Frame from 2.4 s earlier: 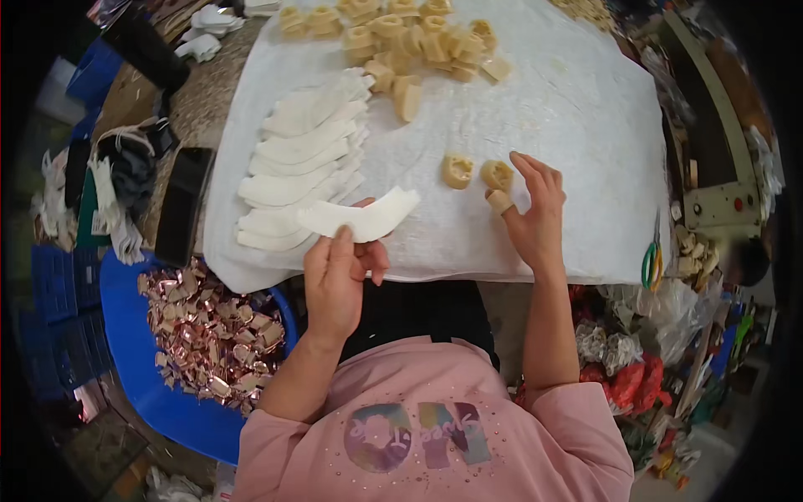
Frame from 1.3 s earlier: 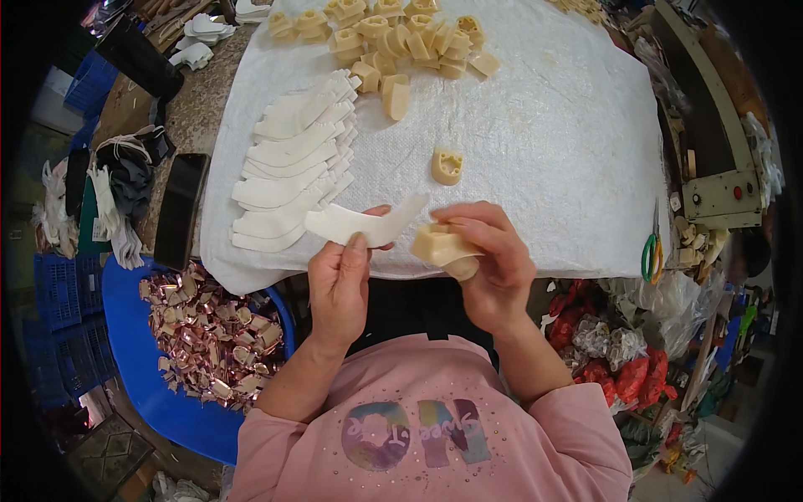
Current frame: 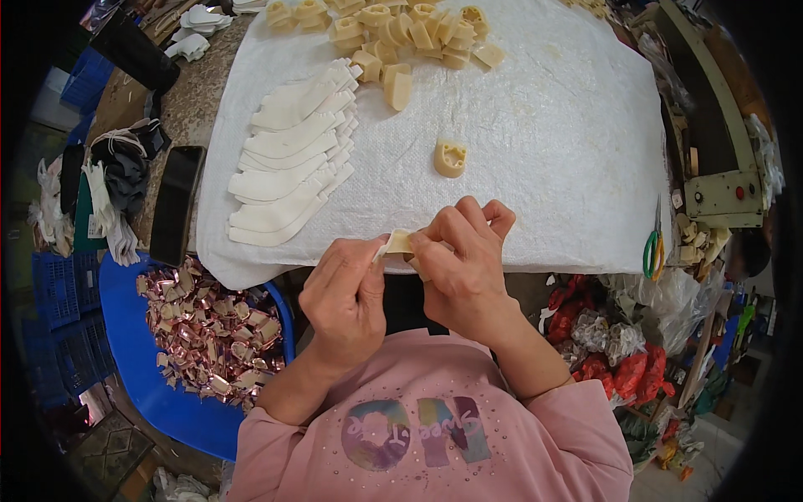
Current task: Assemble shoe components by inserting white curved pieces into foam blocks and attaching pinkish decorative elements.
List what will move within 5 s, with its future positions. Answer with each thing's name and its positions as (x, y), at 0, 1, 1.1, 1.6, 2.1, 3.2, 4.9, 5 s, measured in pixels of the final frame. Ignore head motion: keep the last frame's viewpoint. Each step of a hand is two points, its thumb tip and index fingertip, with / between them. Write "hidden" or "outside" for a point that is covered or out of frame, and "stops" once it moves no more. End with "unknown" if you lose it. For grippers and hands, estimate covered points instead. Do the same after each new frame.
beige heel block: (401, 242) (412, 261) (415, 257) (399, 252) (422, 254) (424, 257) (434, 283) (431, 289)
white curved strip with metallic pink face: (383, 248) (405, 263) (412, 264) (421, 225) (420, 245) (404, 254) (416, 273) (413, 272)
left hand: (377, 253)/(382, 237) (428, 273)/(411, 269) (414, 261)/(400, 257) (384, 262)/(384, 262) (412, 272)/(412, 271) (411, 259)/(407, 244) (409, 264)/(421, 208) (413, 276)/(420, 217)
right hand: (429, 265)/(421, 260) (426, 273)/(419, 264) (430, 265)/(427, 255) (450, 245)/(436, 236) (451, 256)/(428, 242) (436, 257)/(428, 237) (417, 249)/(407, 258) (413, 256)/(403, 261)

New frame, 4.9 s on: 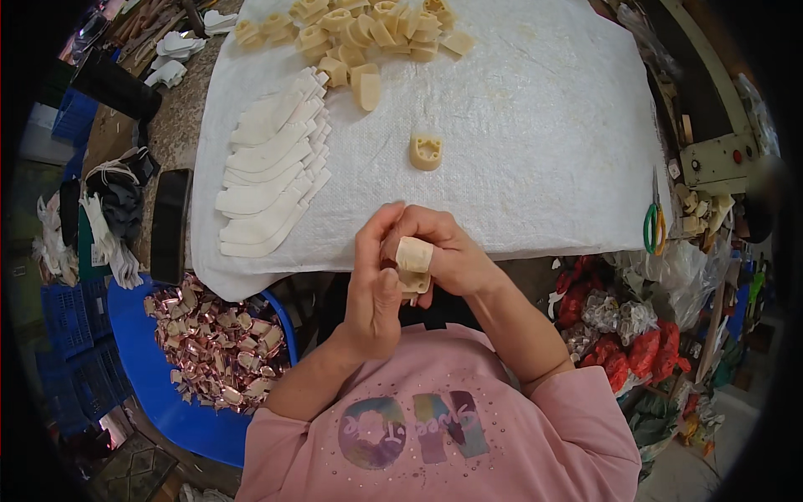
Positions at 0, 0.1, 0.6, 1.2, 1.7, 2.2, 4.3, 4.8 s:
beige heel block: (413, 279) (410, 284) (393, 255) (391, 246) (400, 268) (404, 267) hidden hidden
white curved strip with metallic pink face: (394, 270) (390, 269) (385, 249) (386, 241) (386, 280) (397, 249) hidden hidden
left hand: (380, 262)/(394, 204) (384, 273)/(395, 214) (378, 250)/(381, 204) (386, 267)/(366, 189) (391, 279)/(389, 237) (411, 279)/(386, 244) (204, 356)/(181, 363) (207, 356)/(183, 362)
right hand: (393, 246)/(385, 256) (390, 253)/(382, 259) (402, 259)/(378, 232) (404, 242)/(407, 212) (418, 234)/(408, 242) (424, 239)/(400, 241) (516, 353)/(517, 351) (513, 349)/(513, 346)

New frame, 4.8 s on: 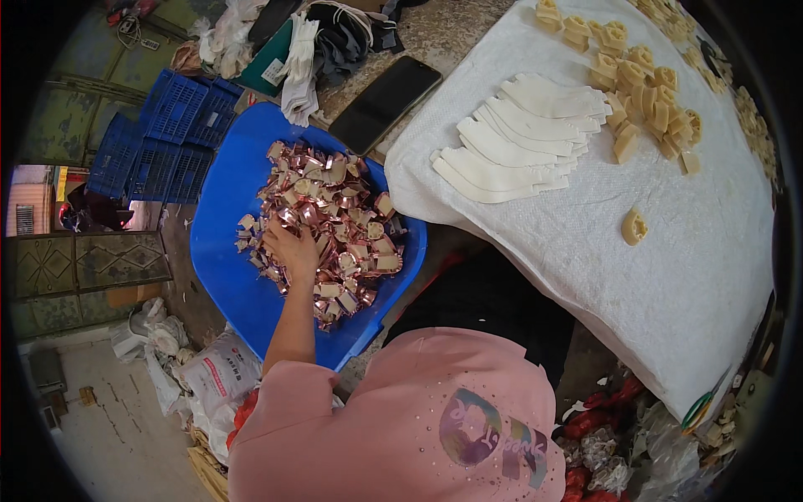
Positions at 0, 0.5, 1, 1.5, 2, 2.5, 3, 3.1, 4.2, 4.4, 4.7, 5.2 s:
white curved strip with metallic pink face: (491, 196) (491, 196) (491, 196) (491, 196) (491, 196) (491, 196) (491, 196) (492, 198) (510, 218) (513, 219) (545, 160) (504, 189)
left hand: (302, 229)/(276, 217) (303, 229)/(275, 218) (301, 229)/(274, 217) (301, 229)/(275, 218) (295, 232)/(273, 213) (321, 212)/(315, 188) (488, 174)/(506, 152) (511, 171)/(529, 150) (496, 163)/(512, 143) (504, 168)/(515, 149) (509, 179)/(485, 132) (508, 192)/(512, 189)
right hand: (527, 419)/(529, 417) (524, 418)/(525, 416) (524, 424)/(525, 422) (521, 424)/(521, 423) (528, 428)/(529, 426) (593, 304)/(595, 289) (587, 122)/(575, 97) (582, 119)/(569, 97) (555, 223)/(541, 195) (565, 218)/(546, 197) (589, 191)/(592, 175) (550, 153)/(533, 134)

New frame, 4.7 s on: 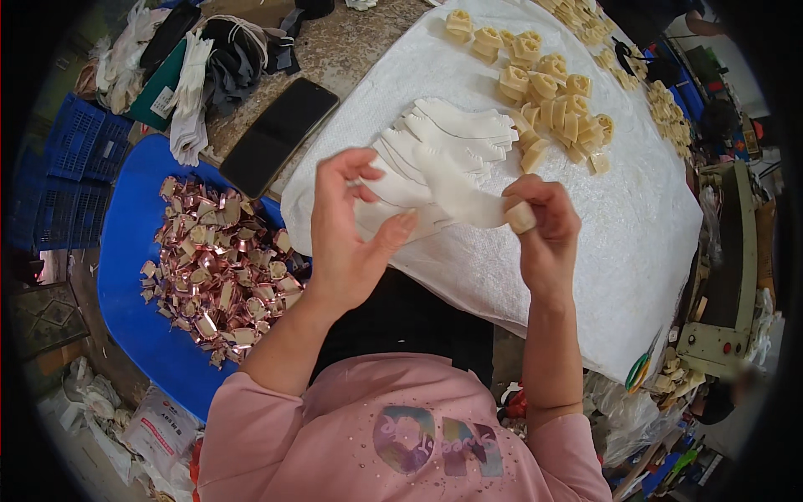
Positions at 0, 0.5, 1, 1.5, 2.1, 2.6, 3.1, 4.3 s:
beige heel block: (545, 236) (545, 236) (545, 236) (545, 236) (555, 245) (561, 296) (544, 306) (528, 284)
white curved strip with metallic pink face: (459, 198) (412, 228) (416, 229) (400, 208) (482, 239) (495, 253) (536, 275) (527, 287)
left hand: (420, 219)/(390, 166) (417, 227)/(419, 220) (421, 236)/(422, 225) (395, 201)/(415, 194) (462, 227)/(479, 219) (472, 243)/(487, 232) (507, 280)/(531, 267) (506, 292)/(518, 277)
right hand: (501, 215)/(505, 202) (456, 175)/(438, 158) (484, 166)/(477, 150) (466, 320)/(467, 306) (540, 257)/(554, 237) (546, 299)/(569, 279) (526, 298)/(560, 300) (512, 300)/(519, 287)

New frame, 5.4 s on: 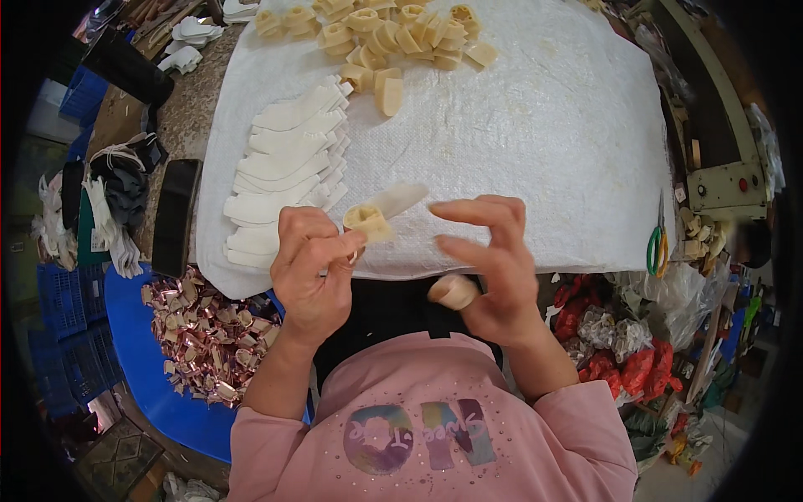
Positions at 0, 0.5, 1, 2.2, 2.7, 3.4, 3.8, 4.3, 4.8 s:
beige heel block: (368, 225) (427, 259) (424, 252) (428, 240) (436, 250) (424, 269) (426, 284) (416, 259) (410, 243)
white curved strip with metallic pink face: (390, 205) (436, 248) (425, 261) (413, 242) (421, 266) (405, 253) (404, 262) (401, 254) (406, 239)
left hand: (366, 246)/(367, 243) (410, 274)/(414, 273) (403, 264)/(408, 264) (426, 247)/(421, 241) (427, 280)/(425, 273) (393, 255)/(410, 204) (402, 274)/(407, 219) (411, 260)/(398, 205) (405, 289)/(393, 187)
right hand: (431, 270)/(441, 242) (477, 251)/(450, 238) (448, 251)/(433, 225) (438, 240)/(438, 226) (436, 271)/(426, 220) (430, 239)/(409, 222) (406, 269)/(390, 259) (422, 259)/(396, 232) (417, 249)/(424, 225)

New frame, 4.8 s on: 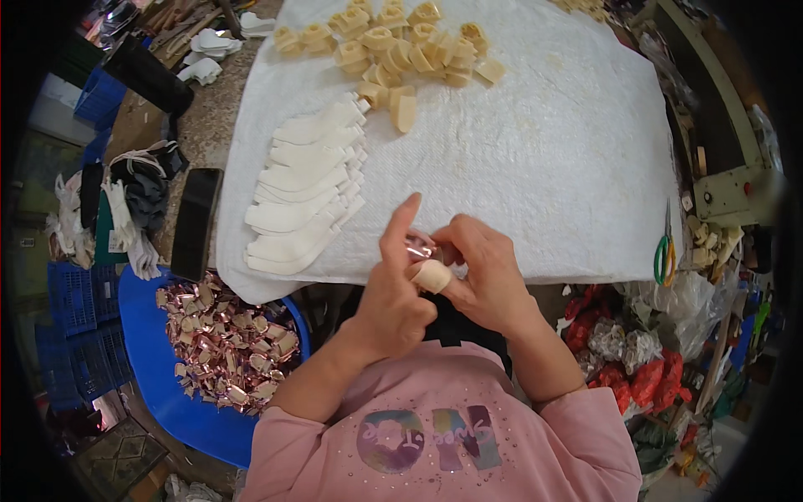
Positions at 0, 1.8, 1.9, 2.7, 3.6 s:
beige heel block: (422, 252) (432, 279) (432, 279) (421, 261) (411, 253)
white curved strip with metallic pink face: (418, 248) (422, 294) (422, 294) (426, 239) (411, 248)
left hand: (417, 294)/(406, 200) (437, 294)/(439, 252) (435, 291)/(437, 249) (442, 263)/(413, 245) (407, 267)/(395, 257)
right hand: (429, 258)/(435, 236) (449, 262)/(448, 262) (447, 262)/(447, 260) (448, 231)/(420, 230) (406, 260)/(413, 246)

